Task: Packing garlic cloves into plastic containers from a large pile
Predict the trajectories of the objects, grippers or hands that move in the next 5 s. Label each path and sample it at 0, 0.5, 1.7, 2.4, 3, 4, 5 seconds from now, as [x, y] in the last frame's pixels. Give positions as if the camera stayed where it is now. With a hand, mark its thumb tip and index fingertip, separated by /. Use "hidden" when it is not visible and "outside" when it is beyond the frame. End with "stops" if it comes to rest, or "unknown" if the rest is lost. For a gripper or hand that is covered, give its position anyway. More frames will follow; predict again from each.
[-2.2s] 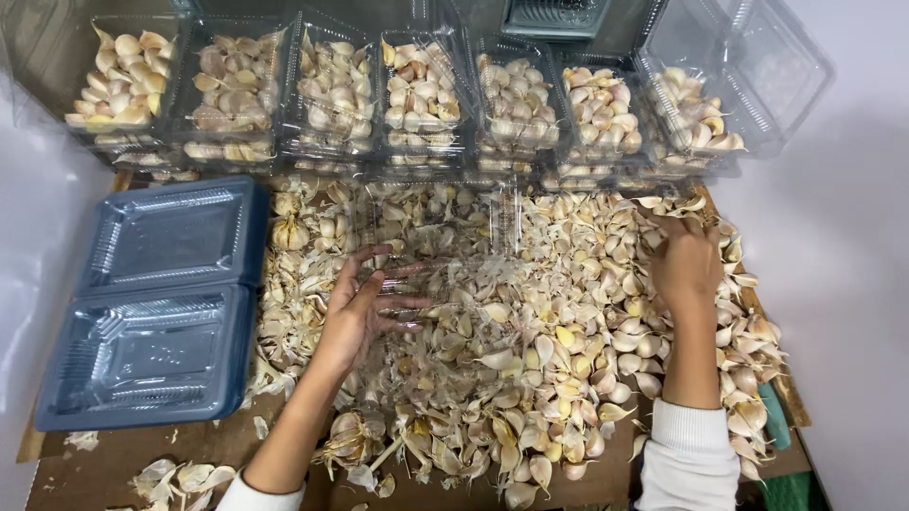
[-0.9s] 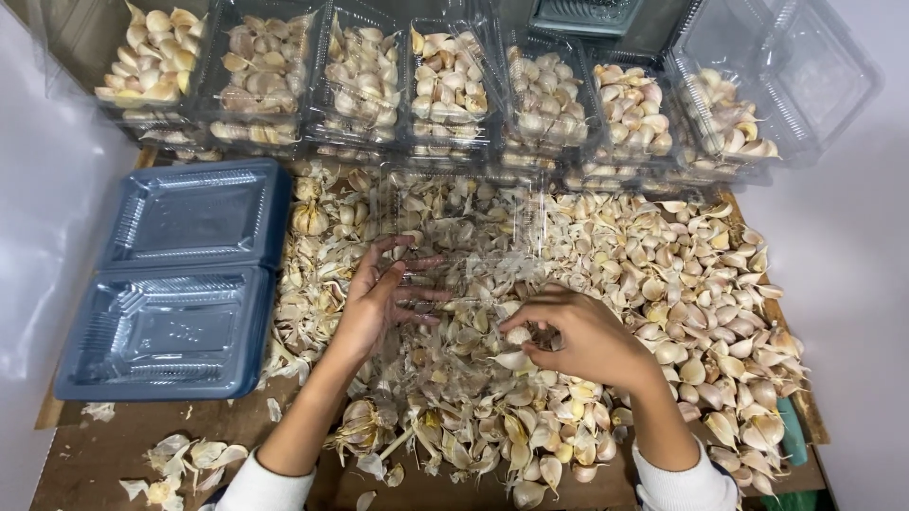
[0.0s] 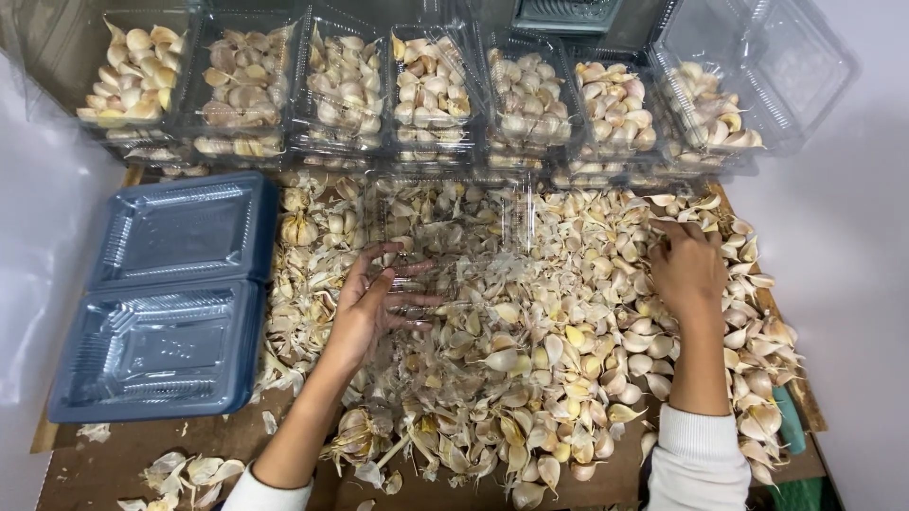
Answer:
garlic clove: hidden [639, 238] [512, 325] [506, 314] [507, 315] [507, 317] hidden
garlic clove: hidden hidden hidden hidden hidden [542, 263] [499, 310]
right hand: [656, 253]/[657, 234] [629, 250]/[638, 238] [511, 340]/[508, 324] [575, 228]/[576, 221] [564, 235]/[572, 222] [543, 256]/[545, 261] [509, 307]/[494, 295]

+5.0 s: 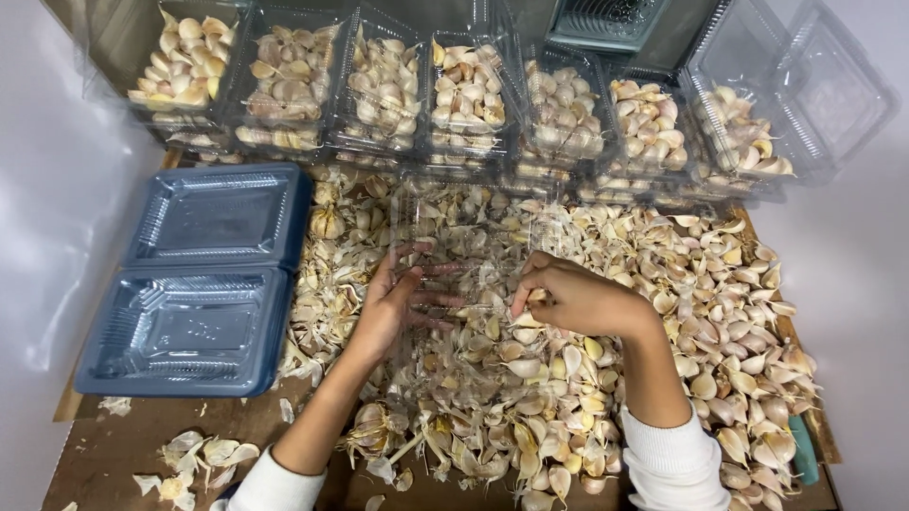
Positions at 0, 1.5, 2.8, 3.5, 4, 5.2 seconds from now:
garlic clove: hidden hidden hidden hidden [614, 222] [526, 297]
right hand: [534, 314]/[518, 301] [599, 247]/[585, 240] [616, 242]/[605, 223] [606, 243]/[607, 229] [609, 249]/[608, 226] [527, 307]/[532, 287]

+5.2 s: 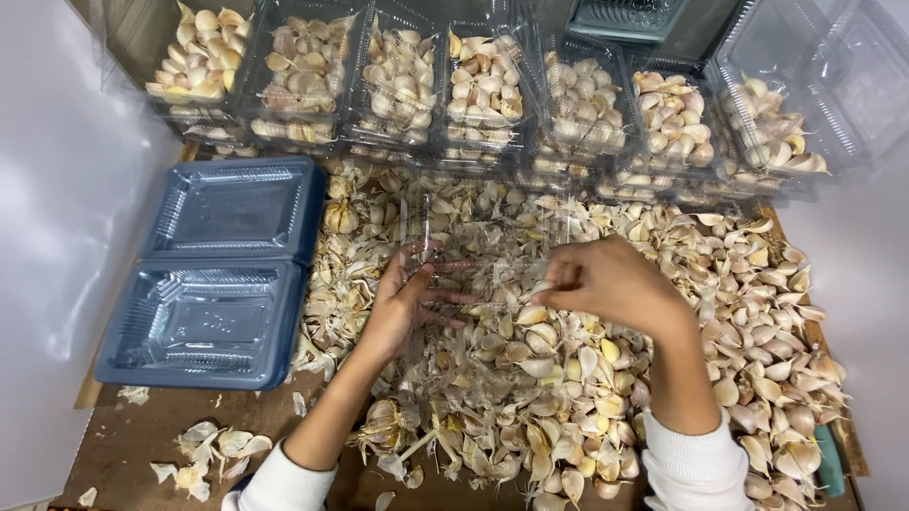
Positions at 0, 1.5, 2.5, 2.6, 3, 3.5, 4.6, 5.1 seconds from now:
garlic clove: [540, 297] [519, 316] [519, 316] [518, 315] [516, 316] hidden hidden hidden
garlic clove: hidden hidden hidden hidden [669, 209] [531, 297] hidden hidden
left hand: [424, 269]/[432, 241] [425, 267]/[418, 240] [426, 264]/[413, 239] [423, 263]/[413, 240] [427, 268]/[408, 234] [425, 268]/[423, 242] stops
right hand: [541, 307]/[547, 287] [661, 234]/[650, 227] [637, 245]/[648, 240] [640, 239]/[650, 230] [673, 213]/[661, 211] [536, 305]/[540, 287] [534, 360]/[531, 350] [548, 359]/[544, 343]

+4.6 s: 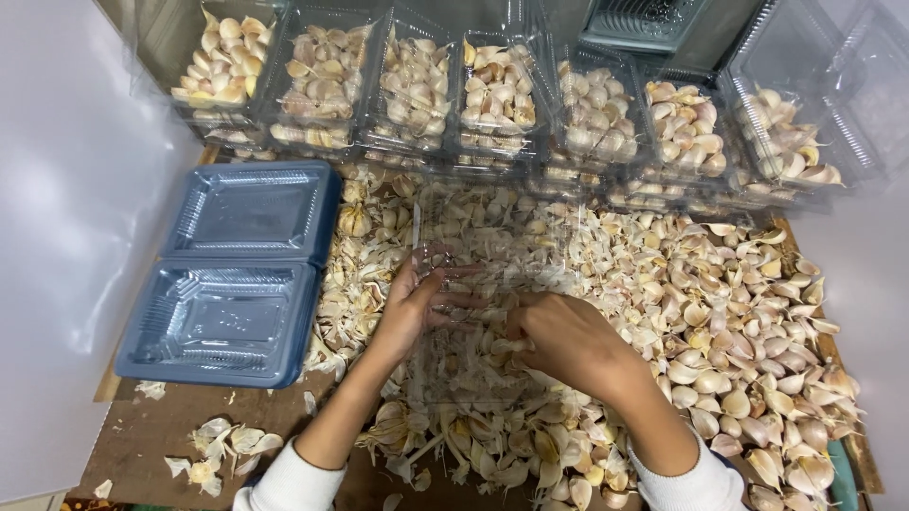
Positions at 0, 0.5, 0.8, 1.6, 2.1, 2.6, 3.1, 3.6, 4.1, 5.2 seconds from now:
garlic clove: hidden hidden hidden hidden hidden hidden hidden [604, 276] [509, 304] [515, 327]
left hand: [438, 271]/[432, 244] [431, 271]/[428, 245] [435, 269]/[444, 245] [436, 269]/[444, 244] [439, 269]/[447, 244] [439, 269]/[446, 241] [441, 269]/[446, 239] [440, 271]/[445, 244] [437, 274]/[443, 247] [442, 269]/[450, 242]
right hand: [542, 364]/[539, 354] [556, 363]/[553, 348] [593, 308]/[588, 298] [675, 247]/[657, 231] [672, 257]/[662, 252] [676, 261]/[668, 255] [690, 259]/[687, 245] [616, 292]/[599, 268] [535, 329]/[513, 335] [677, 289]/[667, 270]

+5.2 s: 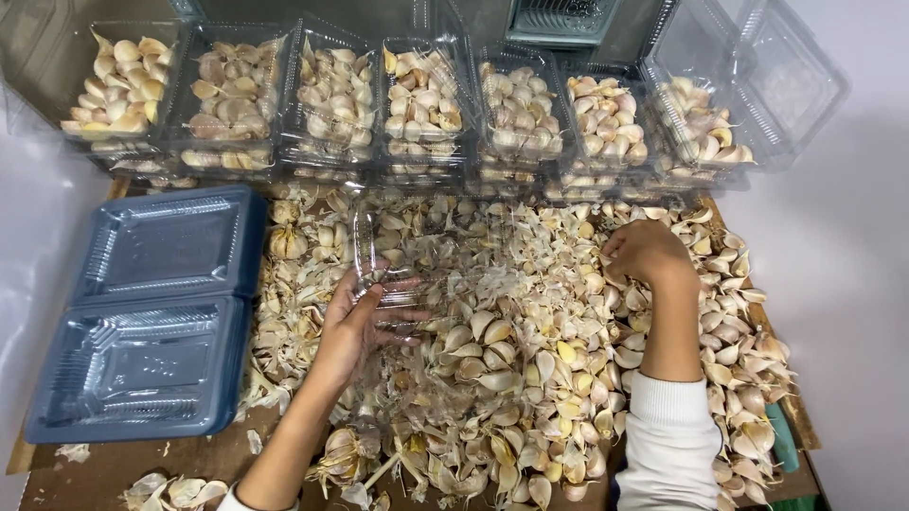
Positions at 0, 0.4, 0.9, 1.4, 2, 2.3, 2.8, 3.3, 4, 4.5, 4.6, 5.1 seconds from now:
garlic clove: hidden hidden [538, 273] [444, 323] [455, 323] [461, 323] stops
right hand: [617, 277]/[607, 259] [620, 265]/[616, 255] [547, 285]/[547, 278] [464, 338]/[456, 328] [477, 328]/[467, 333] [495, 294]/[494, 305] [625, 261]/[615, 250] [603, 265]/[612, 259] [620, 269]/[607, 245] [558, 273]/[556, 269] [560, 275]/[556, 271] [552, 297]/[545, 282]

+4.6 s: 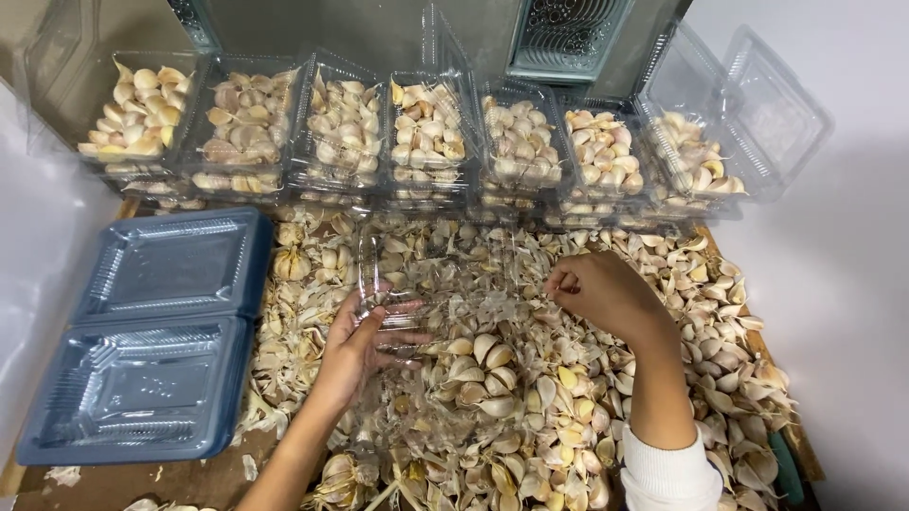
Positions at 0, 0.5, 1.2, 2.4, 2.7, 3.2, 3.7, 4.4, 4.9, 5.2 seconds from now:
garlic clove: hidden hidden [538, 290] [445, 355] [433, 367] [434, 366] [438, 373] [437, 370] [433, 370] hidden
garlic clove: hidden hidden hidden hidden hidden hidden hidden hidden [567, 287] [435, 351]
right hand: [557, 299]/[553, 295] [549, 321]/[543, 307] [532, 316]/[528, 286] [443, 372]/[423, 353] [437, 387]/[424, 372] [446, 374]/[431, 365] [453, 364]/[443, 362] [616, 311]/[611, 296] [566, 303]/[555, 282] [439, 365]/[430, 346]

